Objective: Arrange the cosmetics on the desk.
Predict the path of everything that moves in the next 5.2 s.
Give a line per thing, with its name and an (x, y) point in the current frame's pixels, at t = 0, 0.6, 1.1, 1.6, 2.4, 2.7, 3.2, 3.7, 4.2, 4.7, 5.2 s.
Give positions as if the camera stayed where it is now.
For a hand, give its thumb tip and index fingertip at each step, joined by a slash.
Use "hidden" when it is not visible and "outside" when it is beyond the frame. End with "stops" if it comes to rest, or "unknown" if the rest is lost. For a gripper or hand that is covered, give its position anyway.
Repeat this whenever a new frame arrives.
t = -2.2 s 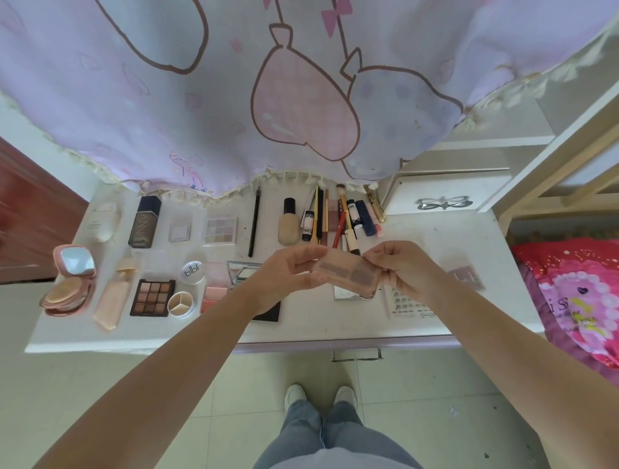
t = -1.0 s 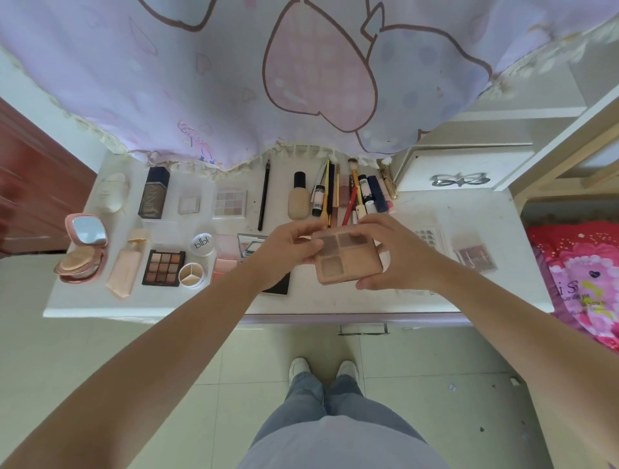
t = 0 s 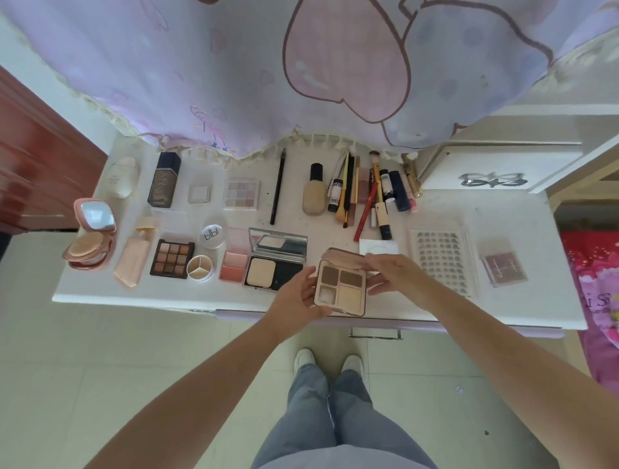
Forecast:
pink contour palette: (340, 287) (336, 277) (336, 276) (340, 274) (356, 292) stops
white square mirrored compact: (378, 249) (378, 249) (378, 249) (385, 260) (418, 254) (400, 275) (400, 283) (393, 274) (411, 294) (368, 279) (373, 299)
left hand: (330, 316)/(325, 272) (327, 300)/(320, 287) (316, 294)/(308, 290) (335, 278)/(336, 268) (385, 255)/(375, 215) (353, 224)/(378, 243) (378, 283)/(376, 253) (373, 309)/(380, 244) (376, 315)/(387, 251) (368, 309)/(366, 249) (378, 338)/(377, 276)
right hand: (359, 258)/(350, 267) (350, 221)/(351, 254) (351, 217)/(354, 248) (390, 283)/(387, 249) (413, 295)/(405, 254) (385, 305)/(378, 250) (374, 309)/(381, 281) (395, 280)/(383, 256) (422, 284)/(411, 274) (363, 276)/(360, 274) (361, 307)/(350, 291)

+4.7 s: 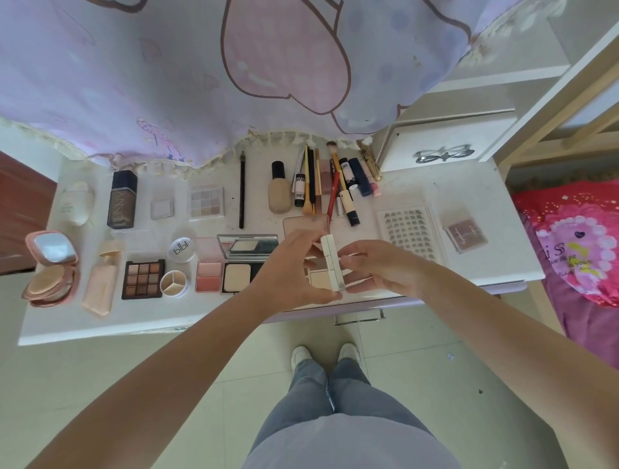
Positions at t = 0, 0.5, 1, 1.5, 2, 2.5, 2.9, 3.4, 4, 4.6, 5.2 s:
white square mirrored compact: (333, 264) (340, 282) (339, 295) (354, 288) (345, 276) (386, 264) (403, 264) (453, 243) stops
clear false eyelash case: (410, 236) (410, 236) (410, 236) (410, 236) (410, 236) (410, 236) (410, 236) (410, 236) (431, 253) (437, 255) (448, 257)
left hand: (342, 293)/(332, 236) (352, 318)/(346, 260) (353, 331)/(343, 273) (343, 325)/(333, 261) (355, 310)/(334, 272) (381, 301)/(349, 282) (381, 287)/(347, 289) (370, 293)/(345, 281) (397, 282)/(388, 275) (414, 283)/(413, 284) (447, 301)/(410, 261)
right hand: (333, 262)/(330, 261) (334, 292)/(324, 280) (334, 299)/(327, 290) (362, 294)/(349, 286) (348, 252)/(354, 264) (373, 237)/(368, 251) (357, 224)/(366, 234) (407, 213)/(399, 204) (428, 274)/(408, 224) (457, 254)/(449, 234) (459, 257)/(455, 253)

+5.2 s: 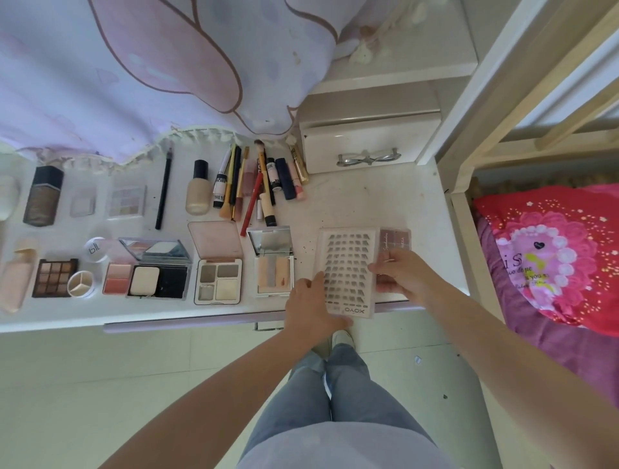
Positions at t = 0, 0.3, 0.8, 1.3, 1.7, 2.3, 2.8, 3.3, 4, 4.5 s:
clear false eyelash case: (347, 272) (362, 265) (370, 263) (351, 270) (356, 269) (342, 290) (322, 289) (334, 274) (351, 272) (348, 270)
small clear four-color eyeshadow palette: (395, 244) (395, 244) (395, 244) (395, 244) (395, 244) (395, 244) (395, 244) (395, 244) (393, 241) (409, 249)
left hand: (350, 317)/(323, 272) (332, 288)/(322, 265) (320, 254)/(325, 221) (314, 251)/(313, 237) (319, 264)/(308, 228) (309, 300)/(320, 237) (282, 300)/(296, 266) (300, 306)/(297, 264) (327, 309)/(308, 282) (326, 300)/(302, 278)
right hand: (367, 271)/(365, 267) (389, 257)/(376, 251) (377, 231)/(361, 235) (345, 282)/(338, 235) (343, 292)/(325, 238) (369, 278)/(329, 255) (382, 191)/(368, 208) (387, 223)/(378, 203) (395, 263)/(386, 226) (415, 269)/(410, 233)

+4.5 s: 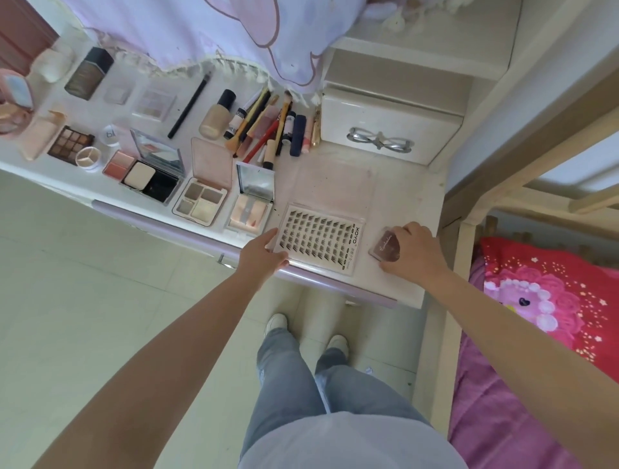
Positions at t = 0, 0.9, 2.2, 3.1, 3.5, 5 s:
small clear four-color eyeshadow palette: (386, 247) (385, 252) (418, 280) (408, 290) (401, 272) (398, 267)
left hand: (285, 255)/(274, 229) (334, 269)/(329, 238) (390, 250)/(400, 261) (367, 302)/(387, 273) (372, 285)/(383, 256) (376, 279)/(373, 264)
right hand: (380, 262)/(391, 229) (377, 273)/(382, 231) (412, 306)/(399, 277) (406, 306)/(405, 300) (392, 296)/(394, 280) (414, 240)/(400, 240)

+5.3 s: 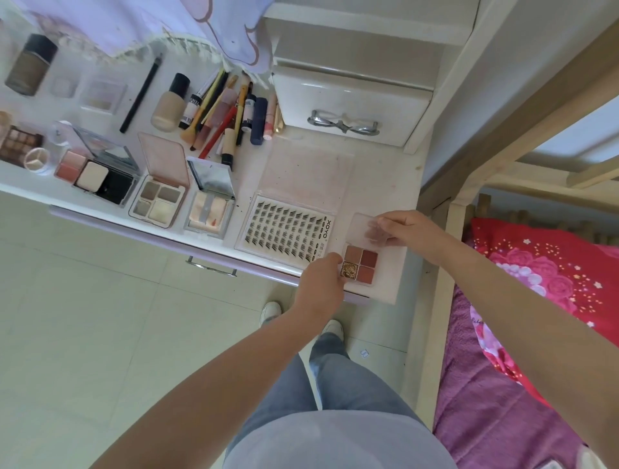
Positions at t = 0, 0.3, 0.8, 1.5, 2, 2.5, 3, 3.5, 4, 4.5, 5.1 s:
small white bottle cap: (4, 38) (4, 38) (4, 38) (4, 38) (4, 38) (4, 37) outside outside outside outside outside
left hand: (338, 272)/(339, 260) (332, 270)/(335, 263) (275, 238)/(279, 234) (15, 113)/(23, 105) outside outside outside outside outside outside outside
right hand: (375, 223)/(363, 223) (376, 215)/(368, 212) (347, 209)/(343, 195) (29, 84)/(74, 100) outside outside/(1, 22) outside outside outside outside outside

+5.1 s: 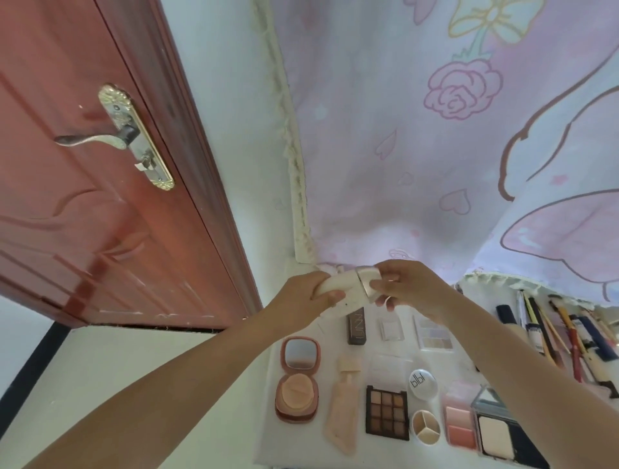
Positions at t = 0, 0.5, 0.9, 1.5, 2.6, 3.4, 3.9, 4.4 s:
white oval cosmetic bottle: (341, 292) (307, 301) (302, 316) (309, 323) hidden hidden (306, 319) (306, 319)
small white bottle cap: (369, 280) (350, 277) (320, 290) (317, 291) hidden (317, 291) stops
dark rectangular foundation bottle: (356, 327) (356, 327) (356, 327) (356, 327) (361, 293) (333, 311) (349, 324) (346, 322)
black square bottle cap: (354, 295) (354, 295) hidden hidden (402, 297) (400, 279) (381, 296) (370, 288)
left hand: (342, 288)/(337, 288) (299, 290)/(305, 299) (296, 311)/(296, 317) (300, 313)/(290, 323) (365, 298)/(363, 279) (337, 317)/(331, 325) (350, 324)/(339, 332) (346, 323)/(335, 325)
right hand: (369, 287)/(362, 278) (350, 281)/(349, 279) (320, 282)/(322, 282) (327, 277)/(325, 279) (385, 290)/(387, 293) (392, 261)/(398, 275) (376, 282)/(388, 288) (369, 278)/(371, 280)

